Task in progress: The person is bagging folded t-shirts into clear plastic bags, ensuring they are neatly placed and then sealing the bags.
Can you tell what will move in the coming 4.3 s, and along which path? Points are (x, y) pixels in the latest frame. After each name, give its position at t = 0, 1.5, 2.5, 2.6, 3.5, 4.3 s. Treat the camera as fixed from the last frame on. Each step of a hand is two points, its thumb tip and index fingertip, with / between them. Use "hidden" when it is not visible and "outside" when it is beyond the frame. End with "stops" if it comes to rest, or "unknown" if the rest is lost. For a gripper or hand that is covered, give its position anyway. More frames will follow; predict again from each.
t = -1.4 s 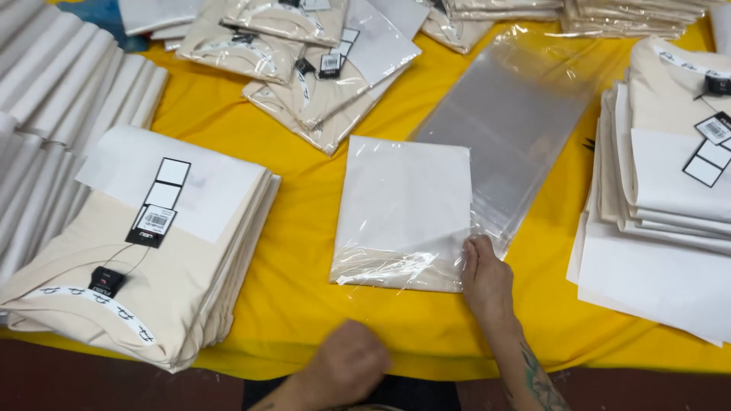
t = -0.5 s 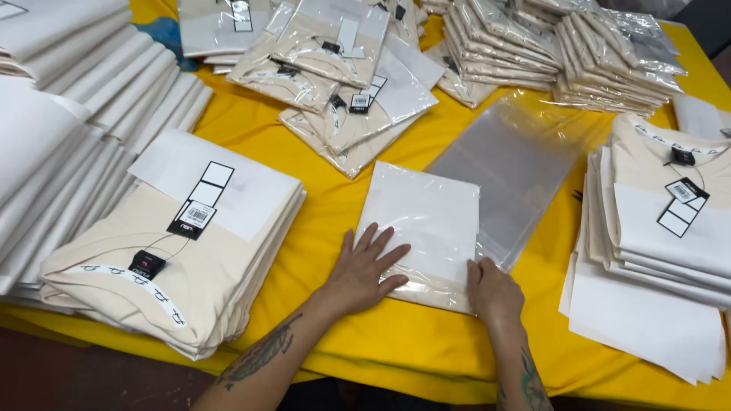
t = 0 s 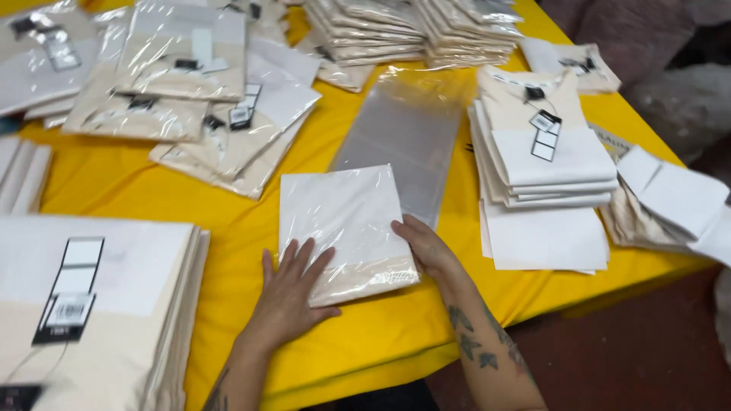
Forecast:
bagged cream t-shirt: (345, 234) (164, 99) stops
clear plastic bag: (402, 143) (402, 143) (398, 170) (390, 174) (403, 164) (400, 167)
left hand: (340, 314)/(332, 253) (258, 148)/(223, 144) (224, 330)/(194, 288) (284, 335)/(267, 294) (342, 196)/(326, 187) (326, 199)/(307, 184)
right hand: (379, 214)/(397, 214) (332, 230)/(339, 195) (342, 227)/(338, 219) (339, 223)/(340, 224) (355, 194)/(362, 201) (353, 204)/(370, 211)

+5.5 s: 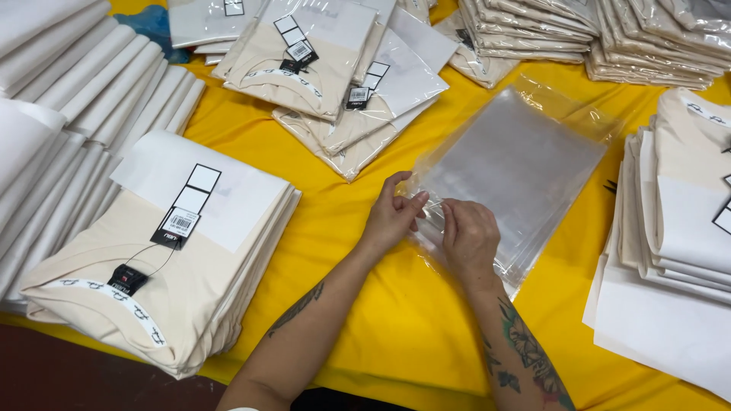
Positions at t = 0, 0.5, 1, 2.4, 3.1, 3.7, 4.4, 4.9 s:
clear plastic bag: (508, 180) (508, 181) (467, 193) (343, 291) (420, 255) (424, 263) (387, 270) (387, 270)
left hand: (426, 194)/(410, 177) (388, 182)/(382, 163) (314, 170)/(300, 154) (277, 346)/(286, 339) (342, 281)/(340, 261) (198, 291)/(161, 250) (94, 349)/(42, 334) (116, 336)/(71, 309)
right hand: (444, 203)/(442, 205) (409, 233)/(425, 197) (425, 239)/(450, 199) (405, 203)/(406, 206) (400, 228)/(412, 203) (416, 220)/(423, 193) (264, 167)/(266, 165) (220, 235)/(218, 228)

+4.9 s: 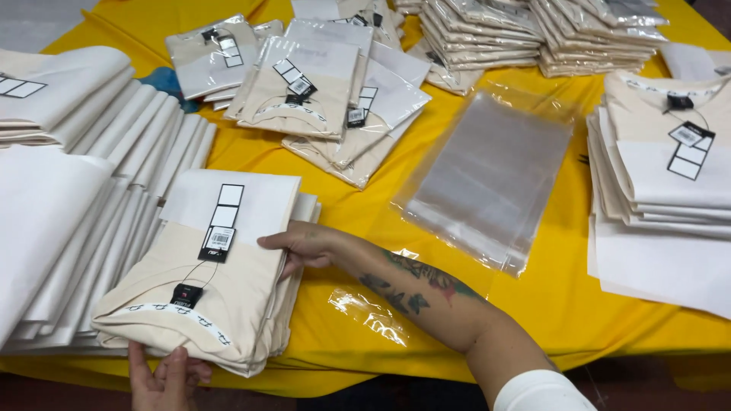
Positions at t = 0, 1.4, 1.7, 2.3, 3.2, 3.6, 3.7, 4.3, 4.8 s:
clear plastic bag: (411, 257) (471, 209) (490, 178) (498, 166) (499, 159) (492, 161) (490, 163) (458, 173) (437, 187)
folded cream t-shirt with tags: (206, 265) (387, 341) (397, 322) (403, 320) stops
left hand: (179, 351)/(132, 334) (346, 322)/(342, 297) (361, 296)/(342, 267) (444, 198)/(447, 184) (442, 190)/(423, 180) (440, 189)/(430, 188) (435, 191)/(433, 191) (388, 187)/(373, 157) (352, 213)/(354, 213)
right hand: (260, 245)/(252, 244) (455, 211)/(457, 185) (442, 206)/(444, 181) (483, 179)/(472, 183) (459, 195)/(445, 179) (459, 190)/(448, 200) (467, 188)/(455, 196) (436, 241)/(425, 225) (464, 249)/(459, 224)

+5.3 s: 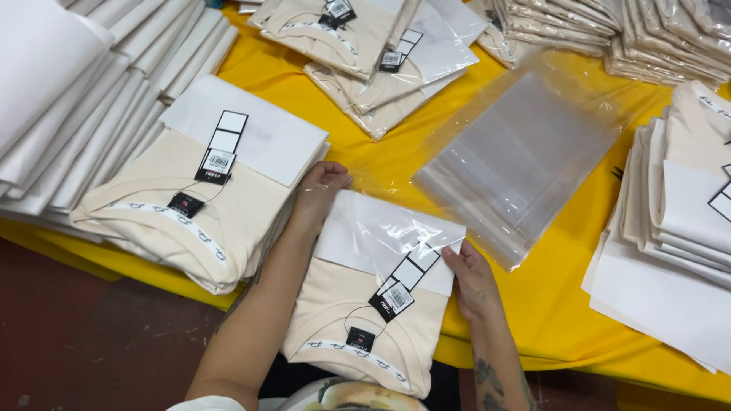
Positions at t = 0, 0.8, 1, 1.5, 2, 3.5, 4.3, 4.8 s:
clear plastic bag: (448, 166) (452, 168) (454, 164) (448, 167) (459, 150) (452, 162) (441, 187) (437, 187)
folded cream t-shirt with tags: (377, 291) (394, 290) (392, 290) (389, 290) (389, 293) (394, 294) (412, 284) (408, 286)
left hand: (346, 177)/(344, 171) (347, 192)/(347, 195) (339, 200)/(344, 199) (346, 189)/(348, 185) (352, 192)/(355, 184) (349, 203)/(353, 200) (421, 284)/(437, 234) (421, 248)/(432, 233)
right hand: (440, 248)/(446, 231) (450, 251)/(461, 223) (442, 251)/(494, 215) (452, 247)/(478, 221) (459, 218)/(455, 219) (444, 258)/(449, 246) (458, 262)/(470, 250) (474, 268)/(468, 251)

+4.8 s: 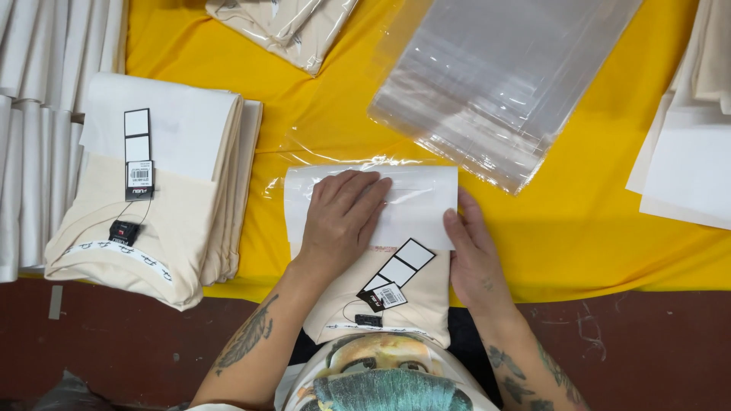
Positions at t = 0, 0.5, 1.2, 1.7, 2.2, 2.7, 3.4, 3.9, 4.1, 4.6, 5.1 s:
clear plastic bag: (383, 120) (392, 96) (402, 82) (395, 79) (408, 83) (419, 82) (391, 105) (393, 104) (408, 100) (422, 94) (422, 97)
folded cream t-shirt with tags: (372, 253) (363, 259) (347, 271) (347, 271) (347, 271) (350, 269) (345, 267) (354, 263) (369, 254) (395, 252) (401, 254)
left hand: (383, 202)/(390, 182) (378, 139)/(381, 136) (404, 212)/(408, 206) (367, 177)/(376, 173) (389, 170)/(402, 164) (355, 161)/(380, 152) (337, 209)/(356, 184) (306, 177)/(318, 171) (312, 175)/(318, 171) (318, 167)/(323, 159) (315, 189)/(320, 187)
right hand: (452, 211)/(451, 184) (426, 215)/(431, 187) (422, 176)/(437, 135) (421, 167)/(429, 169) (397, 170)/(405, 151) (435, 159)/(431, 163) (397, 233)/(410, 192) (401, 213)/(404, 194) (424, 200)/(432, 182) (453, 196)/(462, 179) (461, 198)/(470, 175)

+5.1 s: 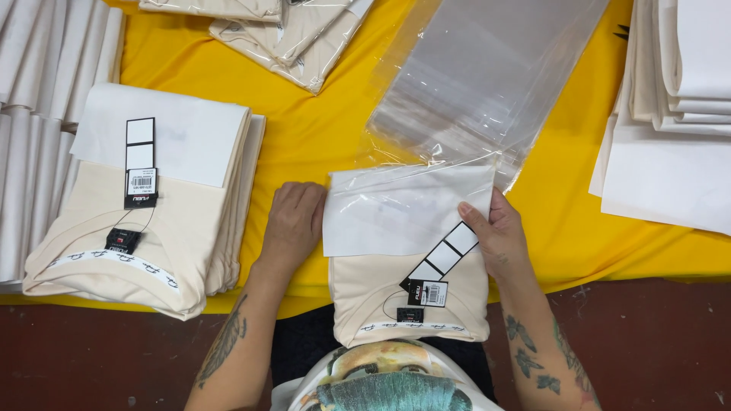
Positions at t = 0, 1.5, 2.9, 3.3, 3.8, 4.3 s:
clear plastic bag: (423, 114) (424, 101) (413, 89) stops
folded cream t-shirt with tags: (409, 253) (397, 234) (389, 193) (391, 175) stops
left hand: (322, 197)/(326, 196) (316, 208)/(317, 211) (331, 204)/(310, 159) (325, 186)/(329, 179) (335, 177)/(338, 177) (367, 199)/(361, 166)
right hand: (458, 202)/(464, 183) (448, 202)/(448, 193) (455, 188)/(455, 192) (449, 175)/(452, 176) stops

